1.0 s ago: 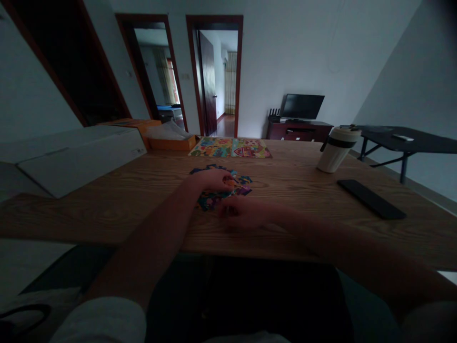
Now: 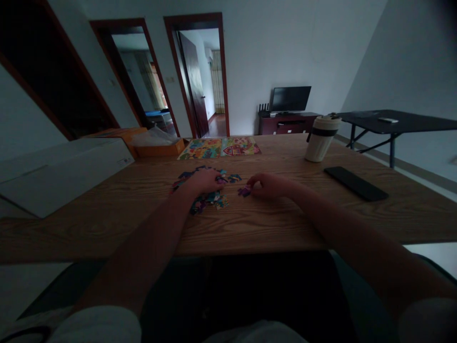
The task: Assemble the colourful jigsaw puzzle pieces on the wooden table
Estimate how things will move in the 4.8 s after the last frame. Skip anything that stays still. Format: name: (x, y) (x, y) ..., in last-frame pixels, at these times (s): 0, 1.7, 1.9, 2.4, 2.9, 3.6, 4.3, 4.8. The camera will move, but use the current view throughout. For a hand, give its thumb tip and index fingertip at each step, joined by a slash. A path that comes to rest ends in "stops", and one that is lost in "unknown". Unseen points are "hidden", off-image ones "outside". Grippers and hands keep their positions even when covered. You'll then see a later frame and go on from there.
pink-purple jigsaw piece: (244, 191) (252, 189) (252, 190) (259, 184) (269, 177) stops
left hand: (225, 186)/(222, 183) (250, 195)/(250, 191) (229, 177)/(230, 177) (210, 200)/(209, 191) (203, 188)/(204, 182) (197, 191)/(193, 184) (203, 186)/(196, 183) (232, 191)/(230, 186)
right hand: (251, 193)/(247, 189) (283, 186)/(285, 182) (274, 179)/(274, 172) (256, 192)/(254, 188) (264, 185)/(265, 183) (212, 211)/(212, 209) (211, 215)/(210, 211) (263, 176)/(255, 172)

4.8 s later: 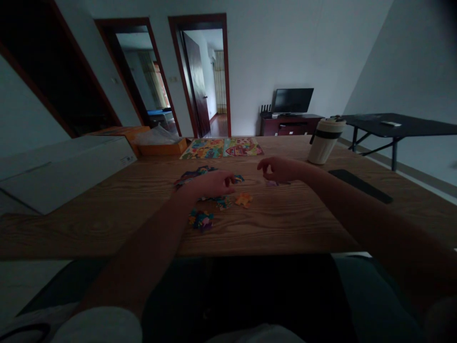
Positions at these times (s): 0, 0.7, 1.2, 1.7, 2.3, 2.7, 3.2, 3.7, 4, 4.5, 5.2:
pink-purple jigsaw piece: (271, 183) (264, 182) (259, 186) (258, 187) (260, 189) (260, 189) (257, 186) (254, 186) (251, 186) (250, 187) (254, 188)
dark purple jigsaw piece: hidden hidden hidden hidden hidden (282, 178) (270, 192) (258, 196) (254, 198) stops
left hand: (235, 191)/(233, 187) (248, 189)/(251, 180) (248, 186)/(247, 180) (250, 195)/(247, 192) (252, 195)/(257, 190) (251, 195)/(256, 191) (248, 193)/(253, 190) (248, 193)/(252, 191) (244, 193)/(246, 188) (244, 193)/(247, 191) (244, 194)/(245, 194)
right hand: (266, 177)/(258, 173) (265, 188)/(264, 187) (263, 192)/(262, 189) (262, 194)/(260, 189) (272, 175)/(269, 173) (284, 186)/(283, 184) (276, 200)/(269, 190) (263, 202)/(256, 194) (262, 202)/(254, 196) (255, 203)/(250, 200) (263, 203)/(256, 199)

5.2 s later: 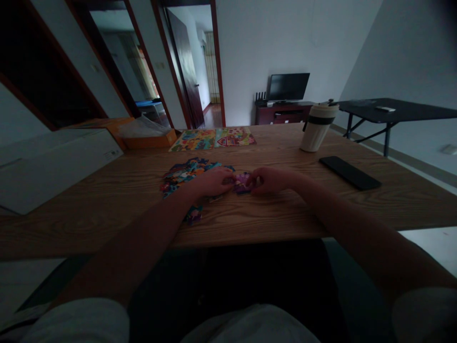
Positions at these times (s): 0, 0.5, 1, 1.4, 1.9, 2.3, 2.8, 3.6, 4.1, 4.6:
dark purple jigsaw piece: (241, 189) (242, 189) (267, 180) (270, 175) (269, 174) hidden hidden hidden hidden hidden
left hand: (235, 185)/(237, 185) (235, 185)/(236, 184) (192, 170)/(191, 165) (196, 185)/(192, 175) (186, 167)/(181, 164) (168, 161)/(168, 157) unknown
right hand: (253, 193)/(247, 189) (254, 192)/(252, 192) (277, 184)/(276, 183) (276, 180)/(280, 179) (266, 169)/(264, 167) (253, 182)/(248, 180) (258, 180)/(254, 179) stops

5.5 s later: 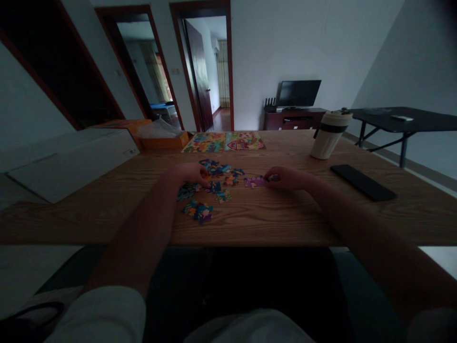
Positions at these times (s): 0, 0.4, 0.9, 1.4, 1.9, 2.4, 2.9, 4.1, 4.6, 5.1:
dark purple jigsaw piece: hidden hidden hidden hidden hidden hidden hidden (273, 180) (265, 189) (266, 191)
pink and teal jigsaw piece: hidden hidden (204, 162) (229, 165) (253, 188) stops
left hand: (208, 188)/(207, 177) (205, 183)/(209, 178) (208, 168)/(211, 164) (228, 173)/(231, 165) (249, 193)/(249, 187) (252, 196)/(250, 189) stops
right hand: (268, 185)/(262, 182) (267, 185)/(263, 183) (267, 184)/(263, 183) (266, 181)/(262, 177) (257, 184)/(253, 181) (260, 190)/(257, 189) (258, 192)/(258, 192) (279, 187)/(278, 181) (272, 195)/(264, 185) (273, 195)/(263, 188)

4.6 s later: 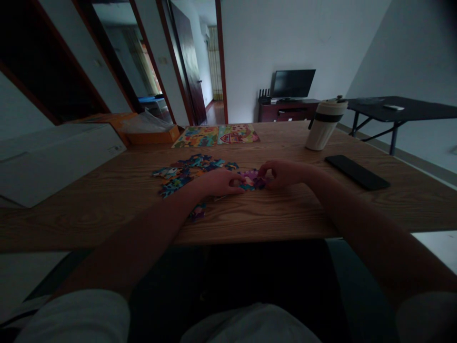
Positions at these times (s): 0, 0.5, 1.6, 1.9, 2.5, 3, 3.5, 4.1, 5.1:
left hand: (243, 192)/(246, 182) (244, 192)/(246, 182) (244, 191)/(246, 182) (244, 191)/(246, 182) (244, 191)/(247, 182) (244, 192)/(246, 182) (243, 192)/(247, 182) (243, 192)/(248, 183) (211, 171)/(209, 161)
right hand: (266, 189)/(258, 178) (268, 189)/(257, 182) (266, 197)/(267, 189) (267, 196)/(265, 186) (262, 190)/(257, 182) (267, 189)/(256, 184) (261, 192)/(258, 182) (261, 190)/(258, 182) (264, 182)/(261, 172)

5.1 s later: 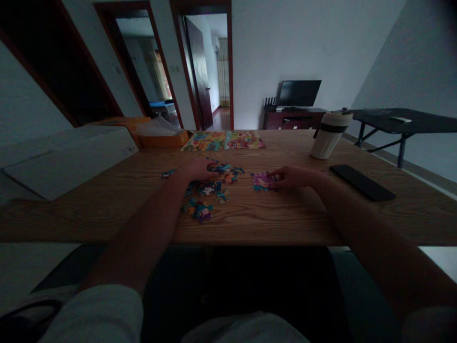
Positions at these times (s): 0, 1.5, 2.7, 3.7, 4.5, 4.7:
dark teal jigsaw piece: (214, 168) hidden (221, 165) (239, 173) (248, 181) (248, 181)
right hand: (269, 187)/(266, 178) (278, 187)/(273, 177) (275, 190)/(270, 181) (272, 192)/(265, 183) stops

